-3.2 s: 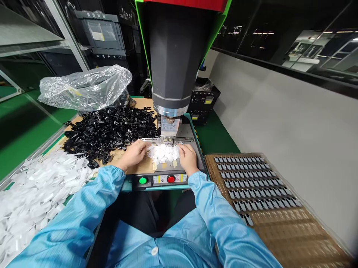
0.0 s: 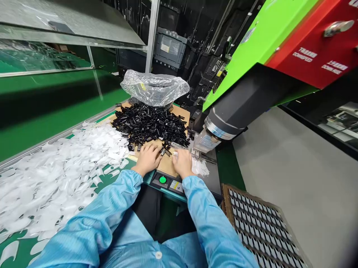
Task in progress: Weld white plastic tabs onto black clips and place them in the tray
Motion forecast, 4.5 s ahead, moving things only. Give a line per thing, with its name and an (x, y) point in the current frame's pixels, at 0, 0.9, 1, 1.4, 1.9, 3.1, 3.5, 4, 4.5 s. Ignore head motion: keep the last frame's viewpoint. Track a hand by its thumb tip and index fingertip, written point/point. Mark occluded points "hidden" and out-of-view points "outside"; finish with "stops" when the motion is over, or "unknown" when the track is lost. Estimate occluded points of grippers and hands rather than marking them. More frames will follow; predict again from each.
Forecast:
black plastic clip: (174, 153) (205, 158) (203, 156) (198, 155) (199, 155) hidden hidden hidden (197, 154)
black plastic clip: hidden (161, 152) (166, 148) (194, 153) (195, 153) hidden hidden hidden (192, 151)
left hand: (161, 156)/(162, 149) (160, 153)/(161, 152) (166, 152)/(167, 150) (195, 155)/(194, 154) (194, 159)/(195, 152) (169, 170)/(170, 162) (164, 161)/(164, 153) (181, 153)/(180, 147) (197, 155)/(196, 150)
right hand: (175, 156)/(175, 151) (207, 162)/(204, 156) (206, 160)/(203, 155) (199, 158)/(197, 155) (200, 162)/(200, 154) (213, 199)/(214, 187) (213, 198)/(214, 188) (207, 168)/(211, 160) (198, 154)/(201, 150)

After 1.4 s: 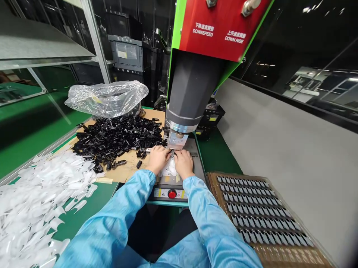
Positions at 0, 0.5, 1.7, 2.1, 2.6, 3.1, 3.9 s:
black plastic clip: (174, 153) (175, 153) hidden hidden hidden (174, 151) (170, 187)
black plastic clip: (169, 152) (170, 152) hidden hidden hidden (168, 150) (164, 187)
left hand: (170, 154)/(170, 152) (170, 158)/(170, 150) (145, 179)/(145, 170) (139, 170)/(138, 161) (156, 157)/(155, 150) (173, 153)/(172, 148) (165, 195)/(164, 186)
right hand: (175, 156)/(174, 153) (178, 159)/(176, 151) (198, 192)/(198, 180) (198, 191)/(198, 180) (185, 163)/(187, 153) (175, 152)/(177, 147) (168, 193)/(170, 184)

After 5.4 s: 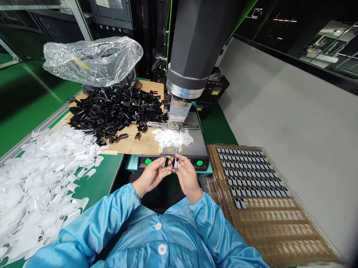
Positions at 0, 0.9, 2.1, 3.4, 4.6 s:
black plastic clip: (176, 162) (186, 170) (257, 210) (252, 204) (252, 204)
black plastic clip: (167, 162) (176, 170) hidden (254, 205) (251, 193)
left hand: (165, 159)/(170, 158) (171, 167)/(172, 166) (176, 181)/(176, 182) (178, 185)/(177, 184) (179, 182)/(177, 180)
right hand: (177, 162)/(176, 155) (177, 174)/(177, 165) (249, 209)/(252, 207) (253, 207)/(256, 206) (243, 188)/(244, 188)

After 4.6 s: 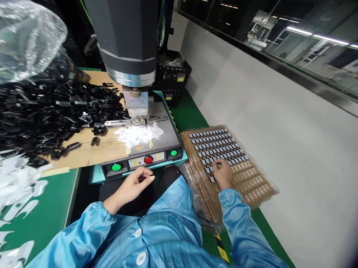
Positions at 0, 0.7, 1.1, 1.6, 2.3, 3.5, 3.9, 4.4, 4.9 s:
black plastic clip: (219, 165) (224, 172) stops
white plastic tab: hidden hidden hidden (160, 135) (162, 131) (143, 118) hidden hidden hidden
white plastic tab: hidden hidden hidden (148, 133) (134, 126) (138, 119) hidden hidden hidden
left hand: (153, 177)/(152, 175) (144, 141)/(148, 140) (148, 140)/(148, 142) (148, 137)/(146, 138) (134, 129)/(137, 125) (134, 123)/(139, 122) (138, 126)/(143, 119) (105, 138)/(99, 133) (98, 141)/(101, 134)
right hand: (214, 163)/(214, 162) (158, 138)/(155, 137) (159, 137)/(157, 137) (161, 136)/(159, 137) (163, 135)/(159, 131) (146, 120)/(143, 119) (145, 124)/(141, 117) (133, 127)/(131, 120) (100, 129)/(98, 130)

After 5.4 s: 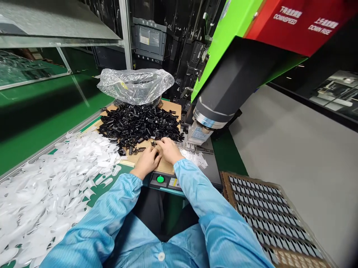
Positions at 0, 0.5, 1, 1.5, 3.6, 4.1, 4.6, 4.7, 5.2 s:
black plastic clip: (156, 142) (199, 151) (193, 148) (195, 149) hidden (194, 147) stops
black plastic clip: hidden (158, 153) (188, 147) (190, 148) hidden (190, 146) stops
left hand: (159, 155)/(159, 153) (158, 155)/(160, 153) (188, 148)/(188, 146) (187, 153)/(189, 145) (162, 179)/(167, 163) (162, 179)/(167, 163) (164, 177)/(167, 163) (170, 168)/(170, 158) (189, 150)/(189, 146)
right hand: (161, 147)/(157, 144) (201, 154)/(197, 149) (193, 151)/(193, 147) (198, 154)/(196, 147) unknown

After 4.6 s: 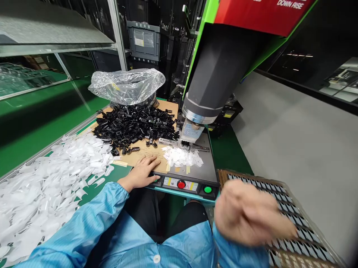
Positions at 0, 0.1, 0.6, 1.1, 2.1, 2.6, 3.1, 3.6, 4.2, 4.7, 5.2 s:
black plastic clip: (187, 144) (187, 144) (190, 145) (190, 144) (182, 184) (183, 185) (182, 186) (186, 187) (183, 188) (184, 203) (287, 262)
black plastic clip: (183, 143) (183, 143) (183, 144) (183, 144) (177, 183) (177, 184) (175, 185) (175, 185) (174, 187) (181, 201) hidden
left hand: (157, 175)/(160, 161) (162, 167)/(163, 156) (183, 147)/(183, 143) (184, 147)/(184, 143) (179, 189)/(176, 183) (178, 190)/(176, 183) (179, 191)/(176, 185) (175, 184)/(177, 183) (175, 185)/(178, 185) (180, 203)/(177, 198) (182, 210)/(178, 210)

